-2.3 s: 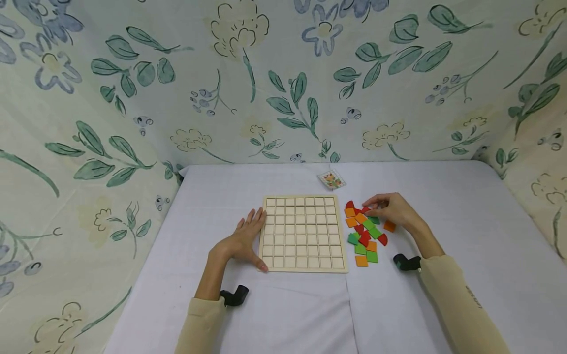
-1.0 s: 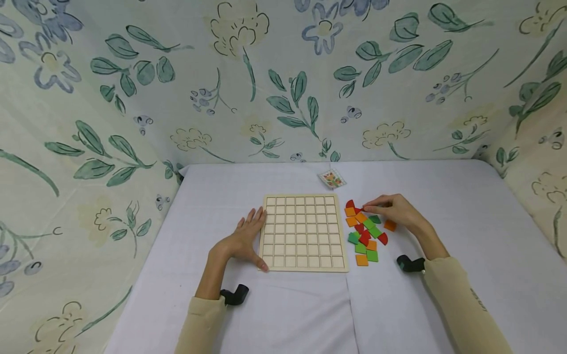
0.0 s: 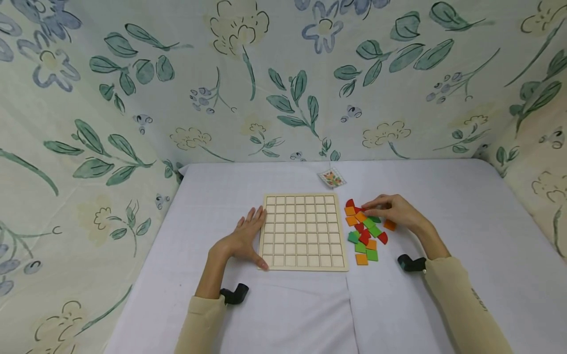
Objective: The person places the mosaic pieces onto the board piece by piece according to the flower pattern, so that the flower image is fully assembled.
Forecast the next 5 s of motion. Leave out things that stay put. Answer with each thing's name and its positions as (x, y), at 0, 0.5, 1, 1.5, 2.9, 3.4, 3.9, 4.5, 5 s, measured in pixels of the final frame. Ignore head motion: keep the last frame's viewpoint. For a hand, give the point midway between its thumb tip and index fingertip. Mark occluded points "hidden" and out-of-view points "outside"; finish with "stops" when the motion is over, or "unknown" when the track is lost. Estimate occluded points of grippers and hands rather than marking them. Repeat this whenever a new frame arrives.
red quarter-circle mosaic piece: (365, 209) (366, 209) (368, 205) (364, 206) (315, 207) stops
right hand: (368, 211) (370, 212) (372, 208) (368, 207) (319, 208) stops

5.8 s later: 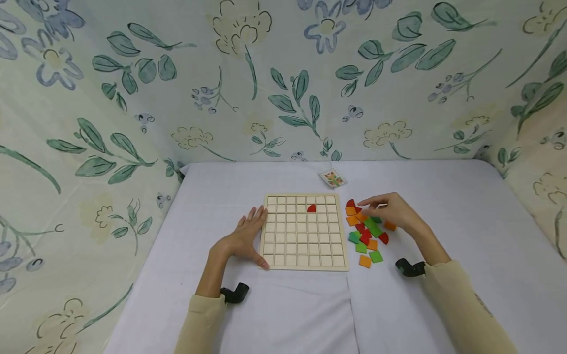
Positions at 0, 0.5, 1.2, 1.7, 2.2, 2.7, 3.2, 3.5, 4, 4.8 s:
orange square mosaic piece: (362, 216) (362, 216) (362, 216) (363, 216) (361, 216) (362, 216) (363, 213) (363, 214) (363, 213) (340, 212)
right hand: (366, 210) (372, 226) (372, 223) (371, 219) (368, 217) (371, 215) (372, 213) (372, 214) (371, 214) (347, 214)

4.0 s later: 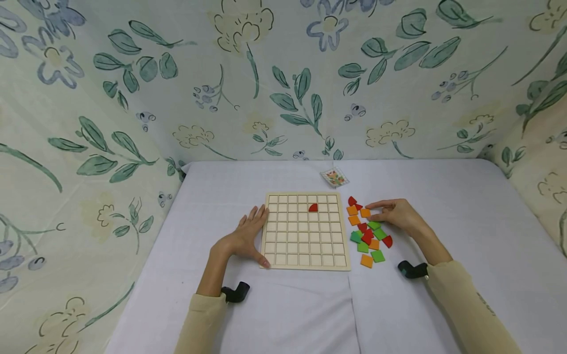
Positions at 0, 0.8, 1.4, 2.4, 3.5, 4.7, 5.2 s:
orange square mosaic piece: (365, 212) (341, 211) (317, 217) stops
right hand: (373, 213) (349, 213) (324, 218) (322, 217) (370, 208) (365, 205) (366, 206)

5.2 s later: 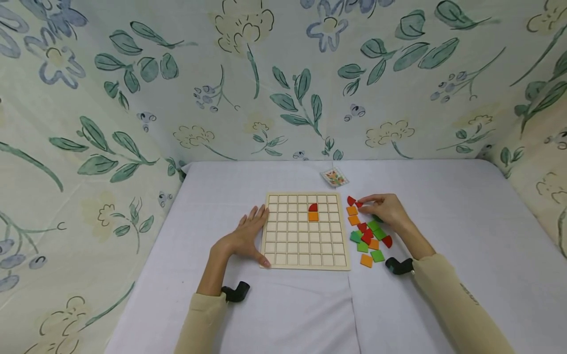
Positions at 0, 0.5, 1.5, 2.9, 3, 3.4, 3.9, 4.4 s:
red triangle mosaic piece: (359, 205) (360, 204) (332, 201) (304, 206) stops
right hand: (366, 206) (367, 206) (337, 203) (309, 207) (309, 207) (309, 206) (309, 205) (336, 199)

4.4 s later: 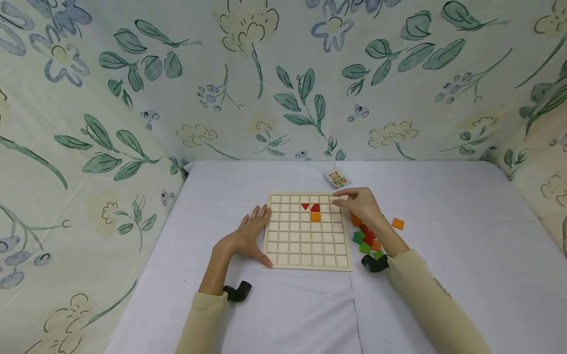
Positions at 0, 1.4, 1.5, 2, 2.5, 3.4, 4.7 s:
red quarter-circle mosaic piece: hidden (352, 200) (353, 200) (354, 201) (357, 200) (357, 199) (296, 204)
right hand: (338, 199) (358, 200) (359, 199) (360, 200) (363, 200) (362, 200) (302, 207)

